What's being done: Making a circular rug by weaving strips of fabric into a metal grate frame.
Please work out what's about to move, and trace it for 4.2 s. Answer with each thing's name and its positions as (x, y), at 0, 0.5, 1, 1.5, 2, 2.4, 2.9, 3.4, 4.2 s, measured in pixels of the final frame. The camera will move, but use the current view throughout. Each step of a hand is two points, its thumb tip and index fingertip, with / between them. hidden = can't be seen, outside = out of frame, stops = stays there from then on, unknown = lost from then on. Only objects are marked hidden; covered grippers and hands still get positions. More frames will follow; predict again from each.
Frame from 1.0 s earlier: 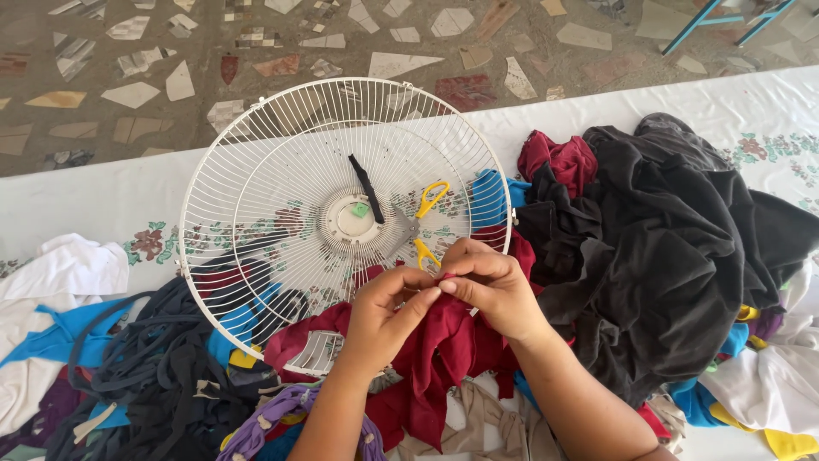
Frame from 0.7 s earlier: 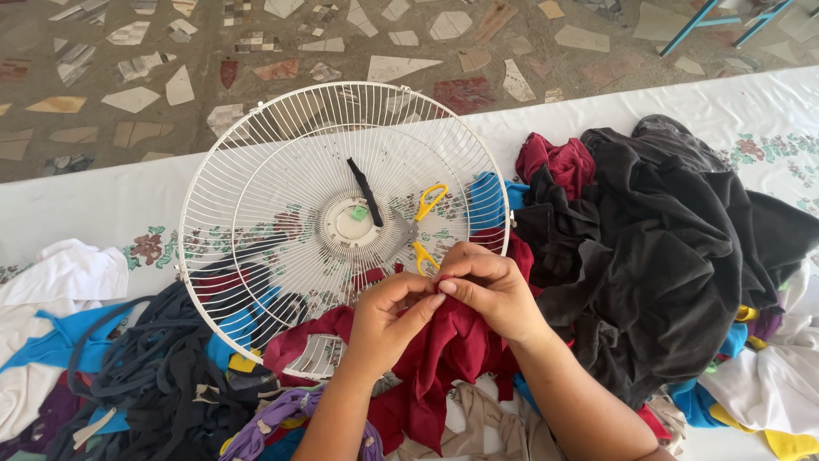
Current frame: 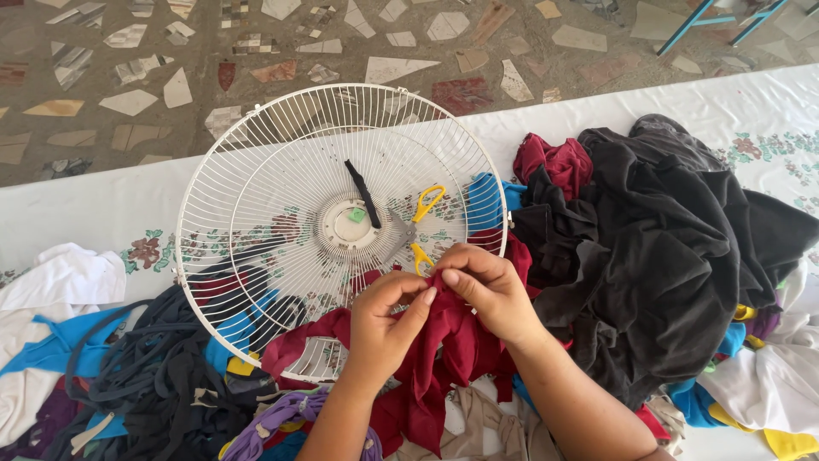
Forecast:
left hand: (431, 293)/(425, 289) (427, 286)/(424, 284) (423, 287)/(424, 284) (400, 279)/(403, 272) (417, 282)/(411, 279) (419, 281)/(412, 278) (419, 282)/(420, 277) (424, 286)/(422, 281) (427, 286)/(433, 276)
right hand: (447, 277)/(440, 274) (450, 267)/(441, 268) (448, 272)/(441, 270) (429, 299)/(428, 288) (434, 281)/(436, 276) (435, 283)/(434, 277) (438, 285)/(437, 276) (441, 288)/(439, 285) (480, 244)/(467, 251)

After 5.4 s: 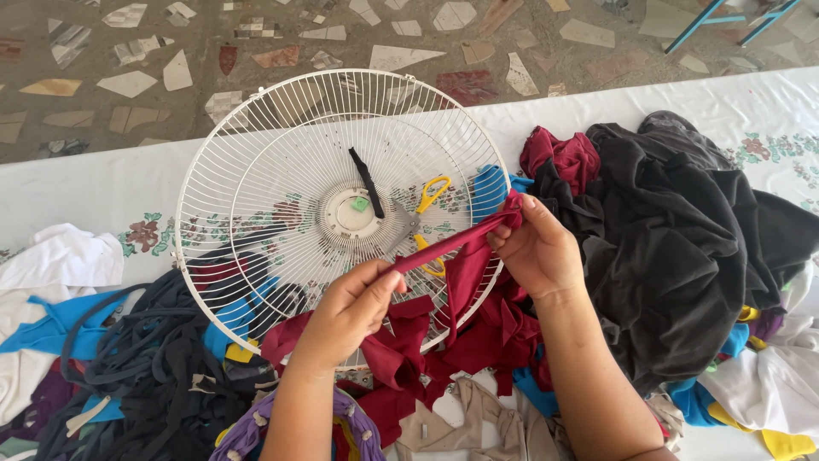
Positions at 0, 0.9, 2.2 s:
dark red fabric strip: (458, 279) (453, 291) (454, 241)
left hand: (390, 279)/(403, 292) (417, 281)/(421, 262) (381, 281)/(386, 272)
right hand: (530, 199)/(509, 198) (460, 272)/(450, 267) (541, 201)/(524, 205)

